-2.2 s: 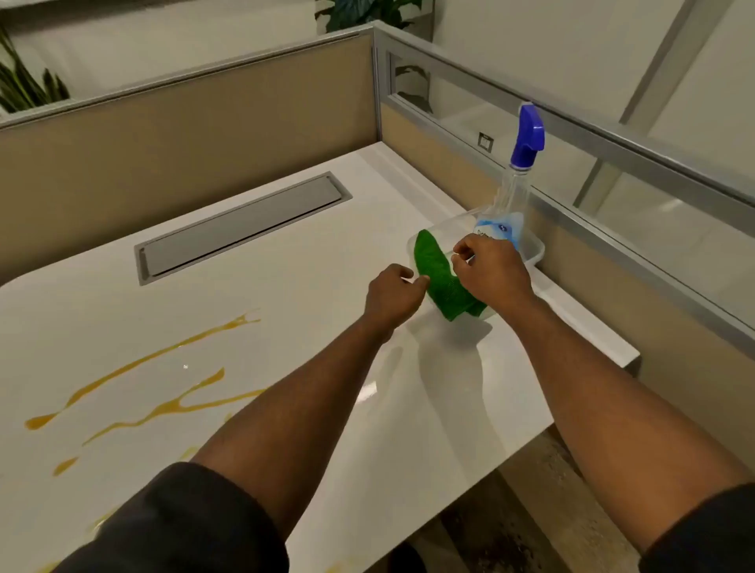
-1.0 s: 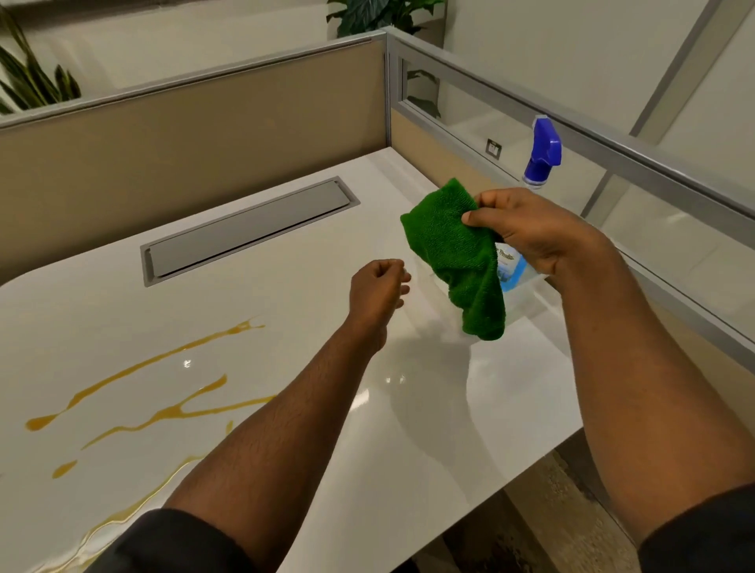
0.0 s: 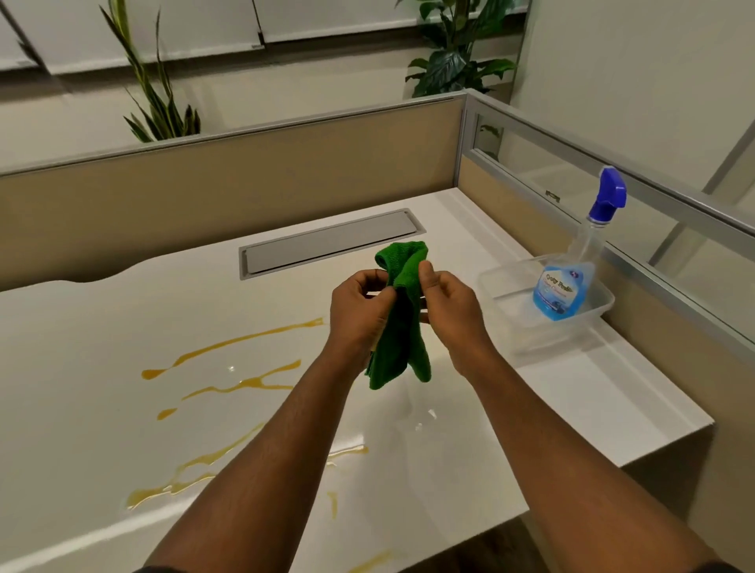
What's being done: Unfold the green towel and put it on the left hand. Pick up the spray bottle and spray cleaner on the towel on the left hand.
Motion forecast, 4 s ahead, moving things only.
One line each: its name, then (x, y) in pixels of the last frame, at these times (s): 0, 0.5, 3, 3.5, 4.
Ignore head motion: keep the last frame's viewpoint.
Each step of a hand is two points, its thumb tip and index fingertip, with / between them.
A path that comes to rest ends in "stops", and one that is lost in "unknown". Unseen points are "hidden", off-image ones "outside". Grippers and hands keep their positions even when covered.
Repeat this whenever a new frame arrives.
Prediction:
green towel: (401, 314) (365, 318) (253, 362) (267, 363) (276, 363)
left hand: (392, 290)/(395, 282) (320, 280)/(320, 278) unknown
right hand: (418, 265)/(413, 284) (419, 287)/(410, 286) (134, 463)/(153, 429) (425, 275)/(427, 283) (586, 230)/(635, 230)

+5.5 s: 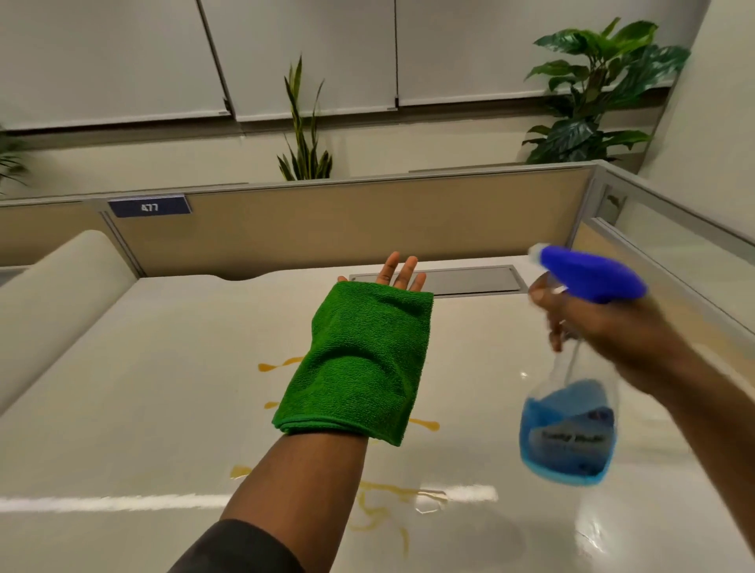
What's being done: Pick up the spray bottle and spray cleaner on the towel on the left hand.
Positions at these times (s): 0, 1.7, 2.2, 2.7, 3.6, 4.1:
green towel: (362, 360) hidden hidden (340, 377) (345, 374) (359, 374)
spray bottle with blue nozzle: (576, 376) (485, 481) (452, 514) (465, 459) outside outside
right hand: (521, 302)/(525, 300) (419, 396)/(427, 392) (374, 416)/(393, 411) (406, 365)/(422, 368) outside outside

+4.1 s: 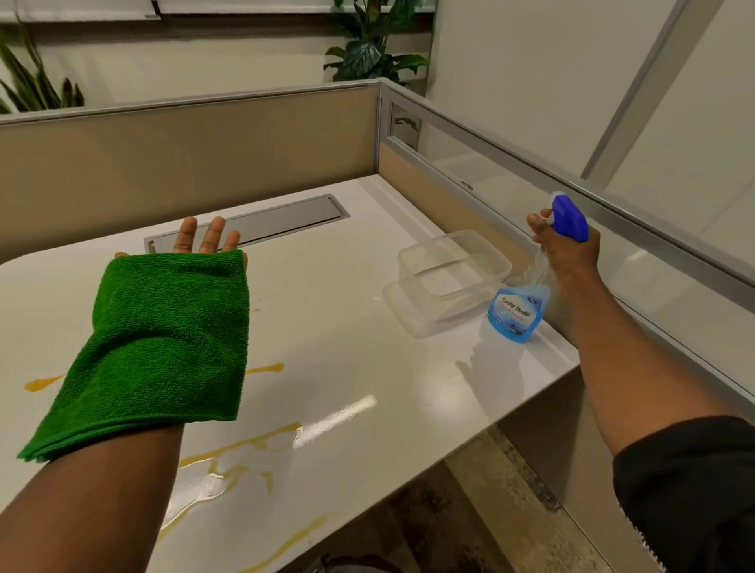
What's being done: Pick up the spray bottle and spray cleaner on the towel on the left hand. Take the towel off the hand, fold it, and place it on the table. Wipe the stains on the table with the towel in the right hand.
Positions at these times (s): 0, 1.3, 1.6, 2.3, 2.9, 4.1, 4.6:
green towel: (159, 346) (170, 372) (208, 340) (105, 302) outside (41, 402) (132, 351)
spray bottle with blue nozzle: (532, 280) (501, 299) (501, 299) hidden hidden hidden hidden
right hand: (530, 219)/(545, 220) (229, 289)/(234, 289) (240, 248)/(241, 251) (135, 237)/(136, 224) (41, 273)/(25, 264) outside (71, 372)/(99, 335)

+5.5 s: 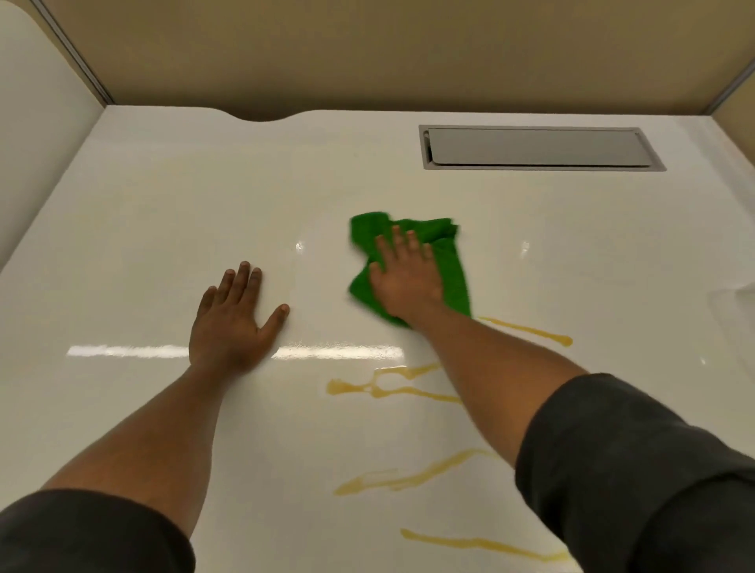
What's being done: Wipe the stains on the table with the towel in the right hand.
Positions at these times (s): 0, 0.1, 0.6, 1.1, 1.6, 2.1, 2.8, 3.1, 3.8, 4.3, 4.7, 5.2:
green towel: (410, 265) (374, 287) (558, 296) (455, 297) (404, 333) (628, 385) (326, 395) (458, 380) (565, 385) (310, 441) (376, 455) (691, 478)
left hand: (280, 307)/(252, 270) (279, 306)/(251, 270) (281, 307)/(252, 271) (275, 305)/(250, 270) (250, 303)/(238, 272) (256, 323)/(254, 302) (238, 416)/(226, 377) (235, 414)/(224, 377) (234, 413)/(224, 373) (210, 436)/(215, 393) (236, 458)/(207, 415) (246, 463)/(212, 419)
right hand: (371, 266)/(381, 239) (338, 291)/(344, 259) (531, 290)/(536, 264) (421, 289)/(437, 262) (382, 332)/(390, 299) (589, 364)/(610, 342) (286, 408)/(294, 361) (420, 380)/(426, 340) (514, 369)/(532, 339) (259, 457)/(265, 403) (336, 463)/(338, 412) (654, 465)/(654, 429)

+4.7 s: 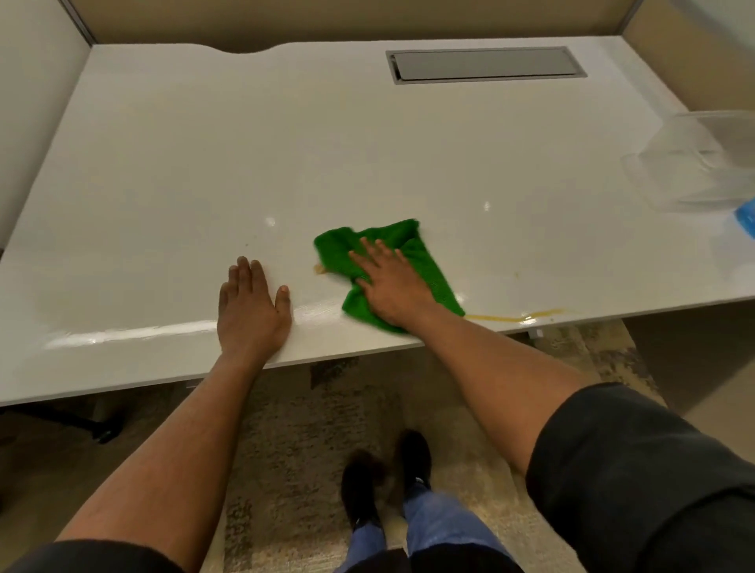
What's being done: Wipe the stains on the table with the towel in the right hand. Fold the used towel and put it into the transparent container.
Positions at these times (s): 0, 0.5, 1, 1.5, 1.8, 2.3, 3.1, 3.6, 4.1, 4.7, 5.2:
green towel: (387, 274) (609, 266) (500, 295) (369, 323) (336, 331) (295, 335) (377, 277) (284, 252) (267, 338) (295, 336) (372, 285)
left hand: (279, 288)/(249, 263) (287, 290)/(253, 266) (287, 289)/(253, 265) (273, 285)/(255, 262) (240, 277)/(230, 265) (198, 300)/(205, 291) (202, 320)/(171, 298) (193, 321)/(169, 300) (146, 314)/(150, 295) (231, 320)/(256, 317) (305, 265)/(305, 256)
right hand: (358, 280)/(353, 250) (585, 261)/(585, 243) (476, 282)/(483, 263) (327, 331)/(329, 296) (293, 372)/(292, 321) (300, 303)/(288, 294) (345, 239)/(348, 234) (238, 250)/(242, 230) (222, 365)/(217, 350) (333, 276)/(292, 287) (436, 216)/(405, 215)

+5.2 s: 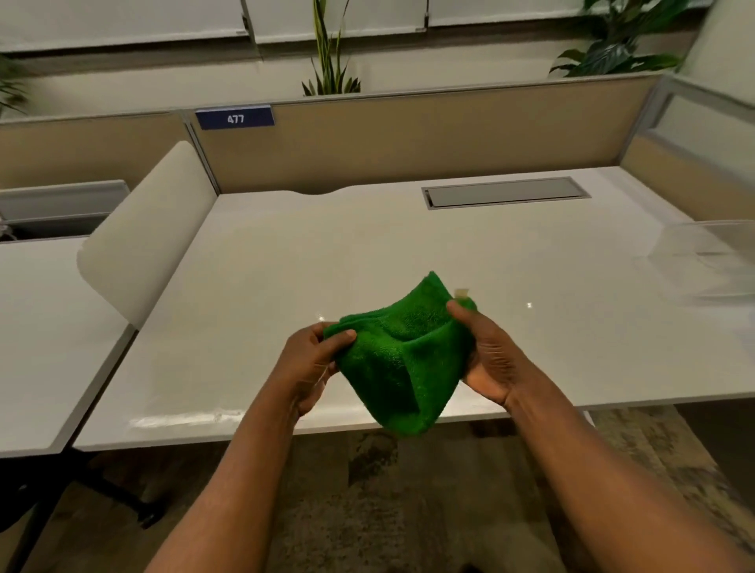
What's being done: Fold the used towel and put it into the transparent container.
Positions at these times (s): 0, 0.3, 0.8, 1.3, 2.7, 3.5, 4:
green towel: (402, 354) (405, 323) (393, 333) (412, 367) (497, 285) (640, 272) outside
left hand: (353, 339)/(354, 332) (362, 289)/(359, 284) (364, 313)/(356, 313) (400, 326)/(392, 327) (456, 239)/(446, 207) (641, 227)/(637, 222) outside
right hand: (448, 302)/(427, 303) (442, 303)/(444, 289) (420, 326)/(418, 324) (423, 331)/(419, 328) (517, 232)/(505, 220) (701, 217)/(696, 200) outside

